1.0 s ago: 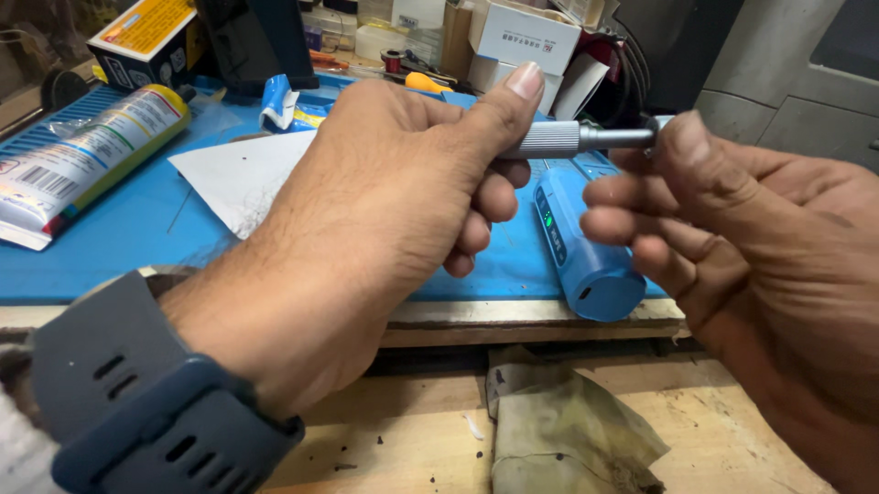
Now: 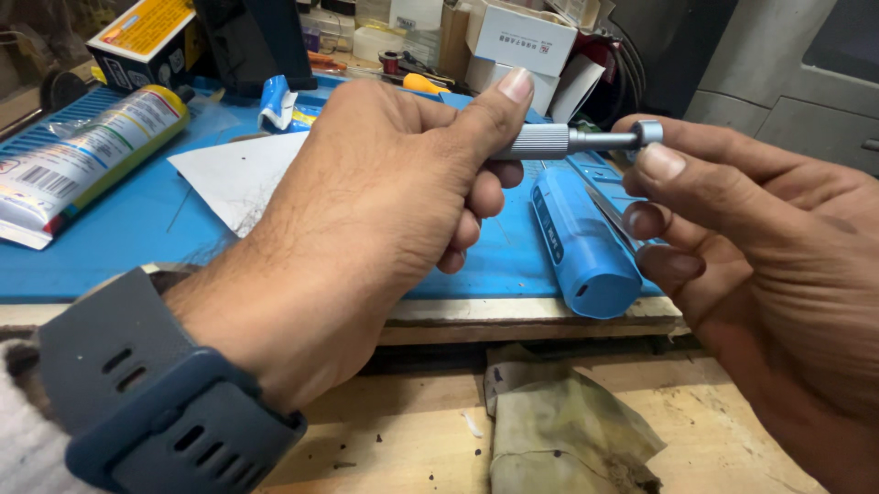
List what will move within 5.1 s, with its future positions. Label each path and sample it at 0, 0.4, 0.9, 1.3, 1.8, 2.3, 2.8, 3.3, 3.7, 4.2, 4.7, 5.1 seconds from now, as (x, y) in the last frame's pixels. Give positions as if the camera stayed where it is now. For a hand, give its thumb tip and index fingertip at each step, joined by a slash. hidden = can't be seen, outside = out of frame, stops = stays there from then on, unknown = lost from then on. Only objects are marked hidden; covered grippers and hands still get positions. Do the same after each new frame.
silver precision screwdriver: (556, 140) (559, 144) (556, 165) (547, 169) (545, 158) (547, 157) (545, 158) stops
left hand: (527, 80)/(514, 193) (528, 84)/(515, 197) (542, 162)/(556, 151) (532, 178)/(548, 154) (518, 162)/(531, 150) (519, 161)/(533, 145) (520, 158)/(533, 146) (519, 155)/(526, 147) (517, 154)/(528, 147) (517, 161)/(526, 149) (515, 156)/(529, 151) (518, 158)/(533, 149)
right hand: (662, 153)/(632, 149) (684, 135)/(629, 188) (648, 168)/(624, 169) (626, 208)/(621, 159) (630, 194)/(635, 121) (658, 194)/(619, 167) (667, 210)/(639, 197) (657, 211)/(619, 187) (663, 219)/(621, 188) (670, 211)/(640, 160) (655, 220)/(615, 174) (662, 217)/(619, 189)

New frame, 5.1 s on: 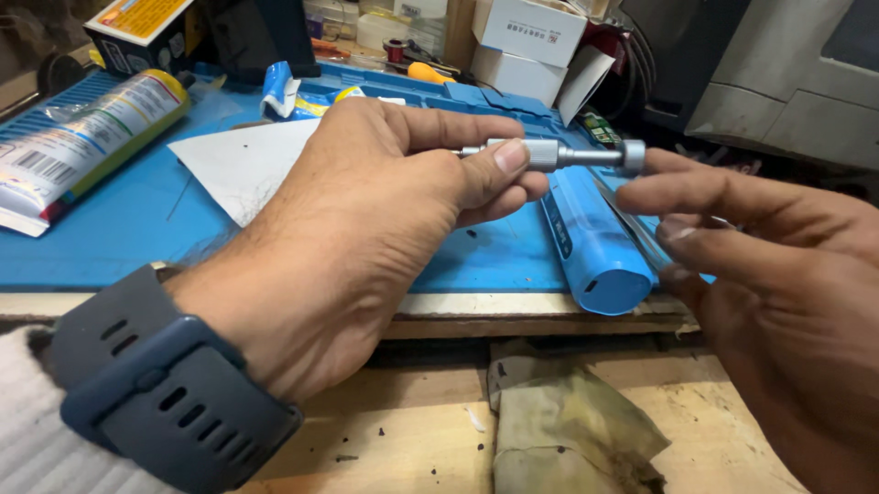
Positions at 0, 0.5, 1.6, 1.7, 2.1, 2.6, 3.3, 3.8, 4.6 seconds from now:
left hand: (524, 151)/(540, 142) (523, 154)/(536, 150) (527, 160)/(541, 151) (525, 159)/(535, 153) (521, 163)/(533, 153) (525, 162)/(535, 152) (526, 163)/(540, 154) (529, 166)/(539, 147) (527, 171)/(536, 155)
right hand: (669, 213)/(625, 183) (676, 208)/(641, 154) (665, 223)/(624, 172) (662, 223)/(620, 195) (676, 222)/(635, 186) (675, 219)/(633, 181) (679, 221)/(632, 196) (686, 235)/(640, 200) (694, 244)/(651, 188)

